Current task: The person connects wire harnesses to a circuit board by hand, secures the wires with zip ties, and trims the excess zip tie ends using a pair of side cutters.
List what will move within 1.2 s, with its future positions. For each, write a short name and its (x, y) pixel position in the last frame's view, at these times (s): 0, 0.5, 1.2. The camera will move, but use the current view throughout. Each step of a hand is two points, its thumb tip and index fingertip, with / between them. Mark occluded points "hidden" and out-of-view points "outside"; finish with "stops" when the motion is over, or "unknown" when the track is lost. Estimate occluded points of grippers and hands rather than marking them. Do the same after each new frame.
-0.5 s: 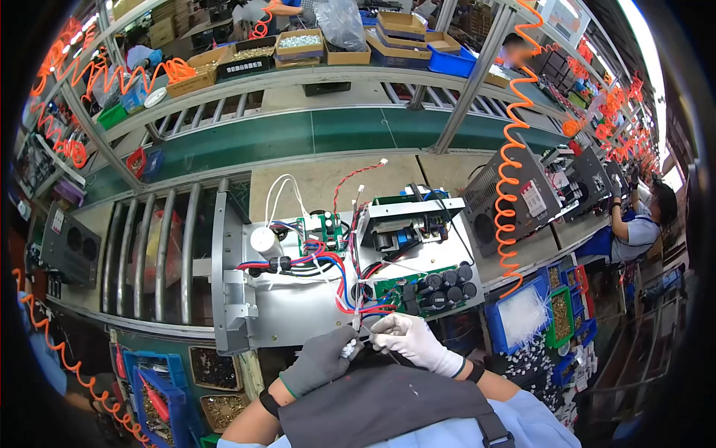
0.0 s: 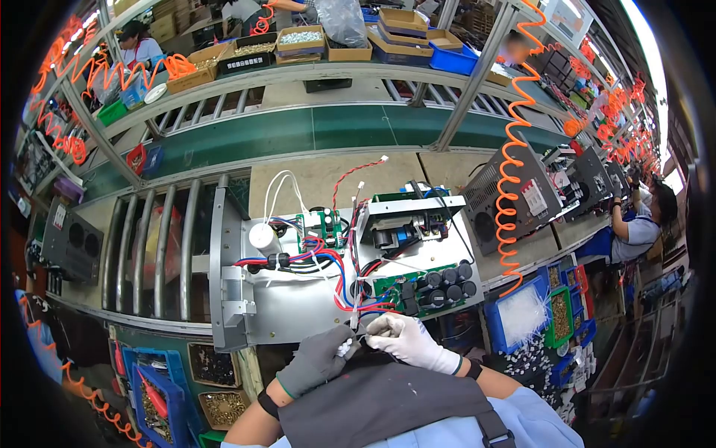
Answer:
left hand: (358, 347)/(351, 340) (358, 347)/(350, 340) (358, 337)/(348, 325)
right hand: (370, 341)/(368, 333) (371, 341)/(370, 332) (381, 372)/(371, 369)

